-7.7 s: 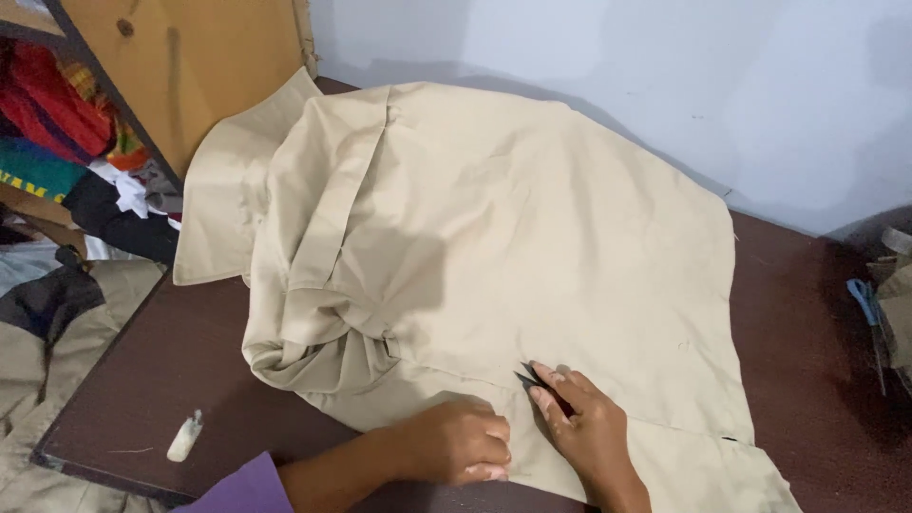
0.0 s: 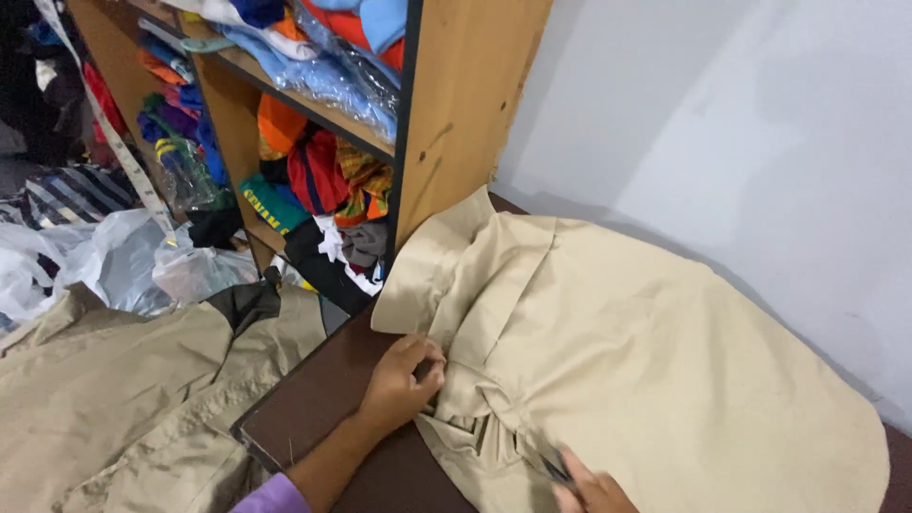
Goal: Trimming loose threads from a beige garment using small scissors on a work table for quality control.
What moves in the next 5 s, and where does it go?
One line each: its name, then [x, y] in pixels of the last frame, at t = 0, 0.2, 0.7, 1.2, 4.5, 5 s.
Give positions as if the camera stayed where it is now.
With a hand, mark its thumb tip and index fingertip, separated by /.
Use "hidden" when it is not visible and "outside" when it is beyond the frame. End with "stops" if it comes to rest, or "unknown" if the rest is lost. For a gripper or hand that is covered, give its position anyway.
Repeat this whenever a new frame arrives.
beige collared shirt: [627, 363] [622, 362] [613, 357] [616, 366] [605, 382] [604, 389]
small black thread snips: hidden [489, 381] [453, 368] [451, 367] outside outside

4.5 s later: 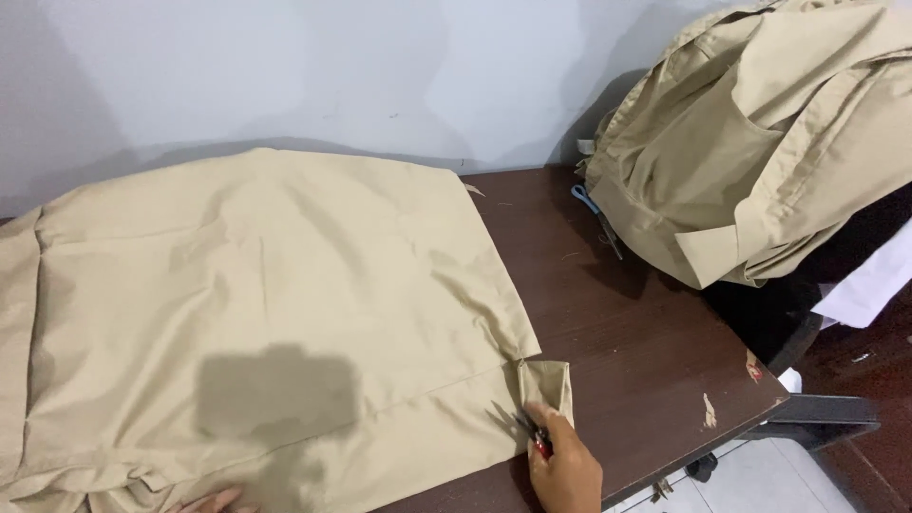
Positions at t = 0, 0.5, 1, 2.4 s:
beige collared shirt: [228, 331] [226, 340] [235, 343] [242, 356]
small black thread snips: [526, 427] [480, 426] [432, 425] [467, 300]
right hand: [538, 447]/[533, 403] [555, 341]/[550, 342] [446, 440]/[446, 397] [468, 312]/[473, 311]

